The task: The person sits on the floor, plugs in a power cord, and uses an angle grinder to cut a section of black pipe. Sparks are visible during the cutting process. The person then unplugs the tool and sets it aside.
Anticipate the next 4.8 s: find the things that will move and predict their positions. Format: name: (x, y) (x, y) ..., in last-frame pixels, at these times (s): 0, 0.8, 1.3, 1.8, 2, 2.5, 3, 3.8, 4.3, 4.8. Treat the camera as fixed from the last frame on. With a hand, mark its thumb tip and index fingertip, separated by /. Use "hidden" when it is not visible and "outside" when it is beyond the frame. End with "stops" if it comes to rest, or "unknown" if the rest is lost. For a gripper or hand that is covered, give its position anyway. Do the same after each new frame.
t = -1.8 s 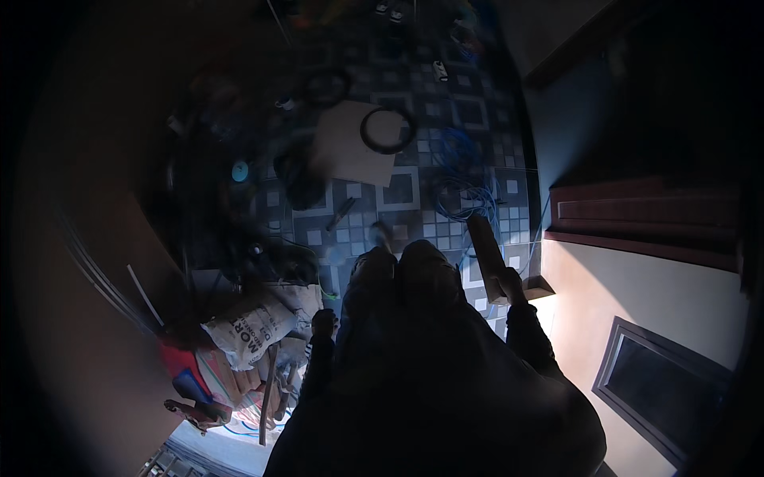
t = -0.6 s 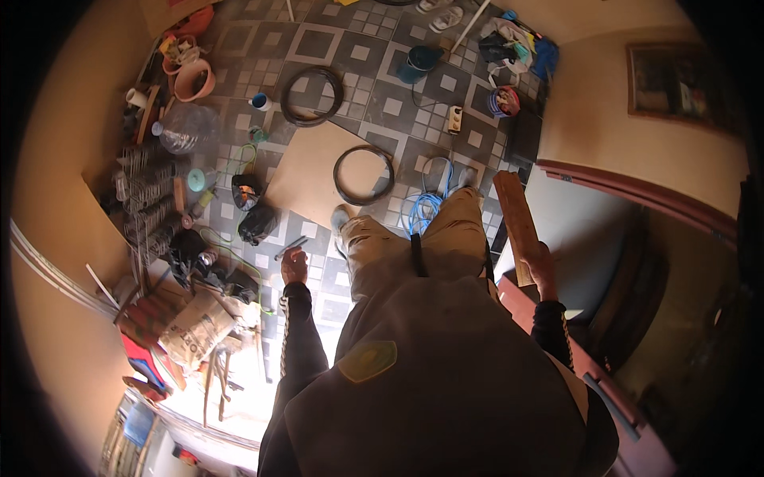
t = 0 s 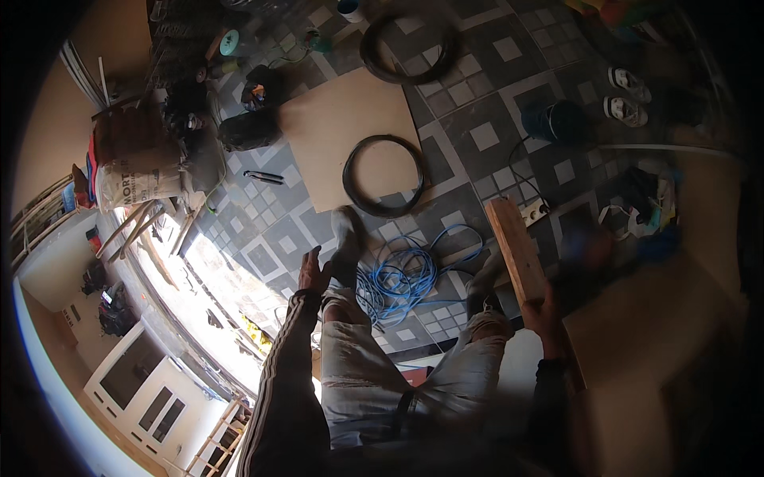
wooden plank: (517, 253) (472, 186) (370, 165) (378, 167) stops
black wire coil: (384, 175) (382, 193) (383, 245) (402, 202) (402, 188) stops
left hand: (328, 262)/(317, 245) (357, 198)/(350, 195) (382, 272)/(376, 269) (364, 215)/(369, 219) (370, 201)/(375, 206) (377, 211)/(371, 216) (334, 335)/(330, 321) (331, 371)/(333, 368) (284, 345)/(287, 341) (227, 217)/(230, 216)
right hand: (523, 303)/(541, 278) (485, 228)/(500, 203) (412, 165)/(398, 144) (434, 162)/(433, 173) (421, 156)/(434, 160) (414, 164)/(431, 159) (392, 338)/(392, 332) (360, 354)/(362, 352) (219, 193)/(227, 185) (239, 93)/(243, 86)

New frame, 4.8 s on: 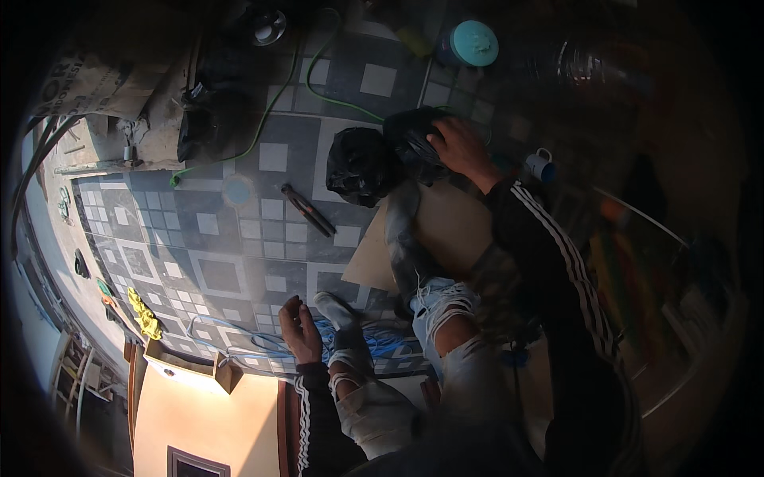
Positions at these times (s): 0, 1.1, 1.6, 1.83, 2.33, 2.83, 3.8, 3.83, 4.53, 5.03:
green angle grinder: (403, 32) (403, 32) (401, 40) (408, 44) (563, 338) (478, 446) (497, 375) (494, 367) (475, 289) (470, 294)
green power cord: (286, 89) (276, 152) (330, 194) (332, 208) (242, 324) (229, 353) (397, 396) (397, 396) (388, 355) (425, 364)
left hand: (302, 307)/(297, 298) (332, 139)/(338, 123) (390, 187)/(391, 168) (406, 218)/(403, 199) (299, 424)/(299, 420) (267, 452)/(259, 442) (410, 448)/(409, 445) (412, 443)/(411, 440) (402, 404)/(402, 398) (451, 392)/(451, 387)
right hand: (430, 139)/(435, 125) (399, 47)/(410, 21) (390, 42)/(406, 22) (414, 81)/(431, 55) (513, 365)/(549, 329) (442, 460)/(471, 443) (482, 390)/(490, 381) (479, 381)/(487, 372) (462, 297)/(477, 292) (446, 396)/(438, 389)

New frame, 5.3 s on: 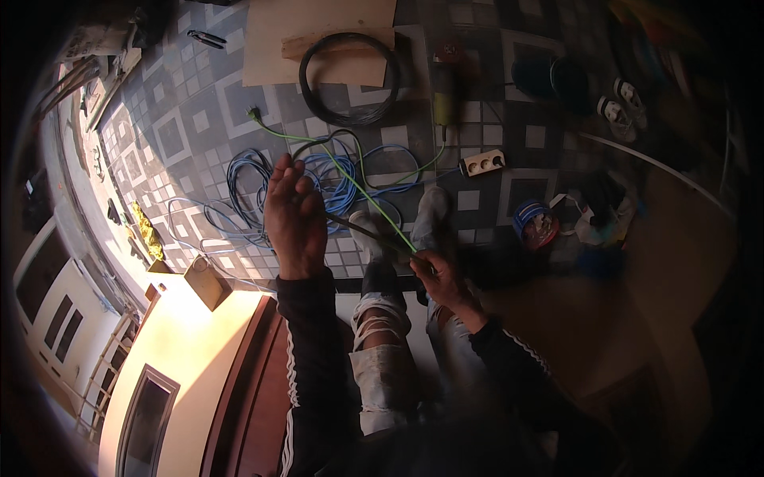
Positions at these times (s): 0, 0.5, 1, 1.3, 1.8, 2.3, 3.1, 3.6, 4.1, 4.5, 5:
green power cord: (364, 197) (397, 229) (359, 294) (398, 326) (460, 299) (476, 228) (441, 199) (441, 199) (435, 178) stops
blue extension cable: (298, 188) (298, 188) (298, 188) (298, 188) (298, 188) (298, 188) (274, 189) (264, 199) (271, 200) (268, 199) (260, 202)
white power strip: (482, 163) (482, 163) (482, 163) (482, 163) (482, 163) (482, 163) (482, 163) (427, 178) (413, 182) (413, 182) (457, 176)
left hand: (285, 171)/(288, 155) (393, 303)/(396, 294) (308, 391)/(317, 411) (374, 430)/(376, 452) (424, 396)/(442, 408) (354, 267)/(350, 258) (286, 215)/(277, 215) (287, 220)/(285, 208) (333, 202)/(334, 193) (330, 205)/(331, 199) (298, 193)/(298, 186)
right hand: (411, 264)/(411, 259) (444, 275)/(426, 264) (405, 252)/(379, 258) (405, 273)/(396, 285) (484, 276)/(469, 280) (519, 237)/(530, 232) (390, 200)/(394, 192) (408, 188)/(402, 178) (429, 171)/(425, 164) (412, 196)/(405, 179) (454, 185)/(447, 173)

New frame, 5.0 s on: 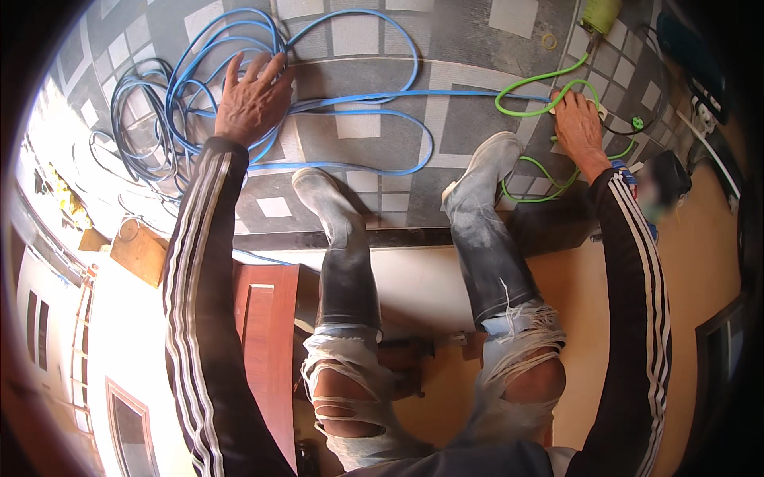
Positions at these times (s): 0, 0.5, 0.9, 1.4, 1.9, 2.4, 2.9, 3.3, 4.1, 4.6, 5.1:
blue extension cable: (191, 107) (155, 157) (161, 163) (147, 177) (154, 161) stops
left hand: (279, 83)/(281, 69) (140, 191)/(135, 173) (239, 152)/(241, 135) (167, 176)/(142, 149) (290, 335)/(266, 304) (386, 443)/(361, 421) (373, 463)/(355, 444) (328, 427)/(320, 411) outside (436, 412)/(431, 396) (427, 436)/(421, 422)
right hand: (565, 118)/(558, 96) (566, 117)/(560, 99) (574, 122)/(565, 100) (573, 124)/(563, 99) (549, 204)/(545, 179) (502, 378)/(501, 355) (491, 411)/(489, 381) (384, 386)/(379, 363) (444, 446)/(433, 446) (485, 359)/(483, 348) (495, 454)/(496, 443)

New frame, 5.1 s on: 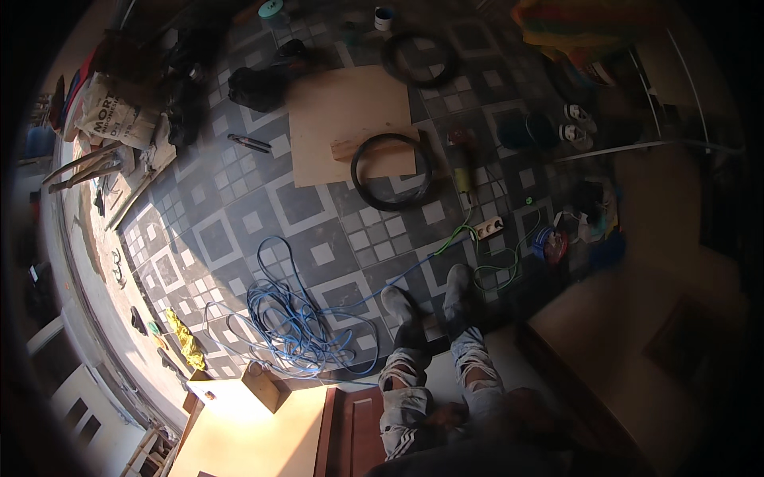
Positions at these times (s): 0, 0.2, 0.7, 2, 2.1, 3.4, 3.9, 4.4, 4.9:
green plastic cup: (352, 36) hidden hidden (426, 18) (438, 16) (444, 22) stops
white and blue mug: (382, 18) (382, 18) (382, 18) (382, 18) (382, 18) (465, 30) (469, 37) (460, 35) (460, 35)
left hand: (469, 404)/(466, 402) (472, 401)/(469, 398) (347, 204)/(338, 200) (429, 31)/(418, 23) (443, 29)/(432, 21) (465, 43)/(464, 19) (472, 48)/(467, 26) (447, 71)/(443, 53) (339, 145)/(328, 144)
right hand: (505, 390)/(505, 386) (517, 379)/(516, 375) (423, 151)/(424, 145) (387, 100)/(393, 102) (386, 99)/(393, 101) (389, 100)/(397, 101) (391, 92)/(398, 90) (390, 100)/(397, 98) (391, 87)/(395, 88)

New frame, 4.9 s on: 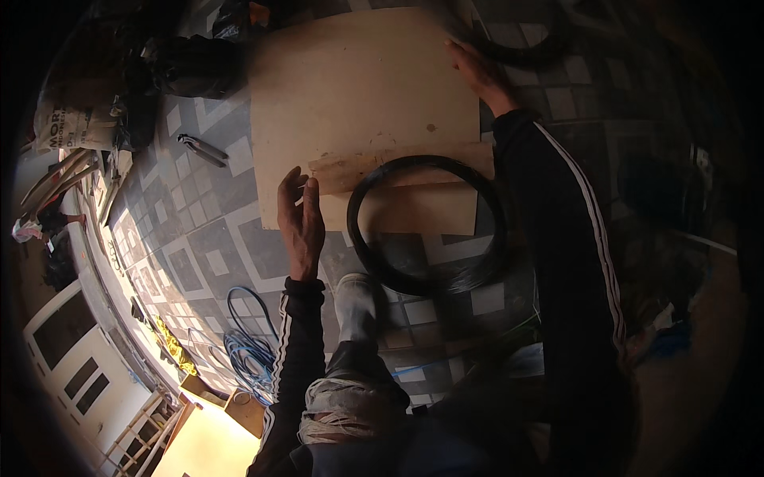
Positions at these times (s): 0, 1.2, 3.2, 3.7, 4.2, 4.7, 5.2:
black wire coil: (427, 224) (429, 216) (437, 257) stops
green angle grinder: (555, 225) (555, 225) (555, 225) (555, 225) (555, 225) (555, 225) (545, 197)
left hand: (315, 178)/(300, 167) (275, 166)/(250, 175) (353, 268)/(342, 258) (379, 336)/(379, 310) (398, 389)/(405, 378) (422, 418)/(429, 406) (437, 397)/(445, 385)
right hand: (442, 50)/(450, 53) (482, 231)/(497, 206) (490, 260)/(518, 243) (553, 352)/(555, 346) (562, 345)/(561, 338) outside (532, 234)/(560, 216)

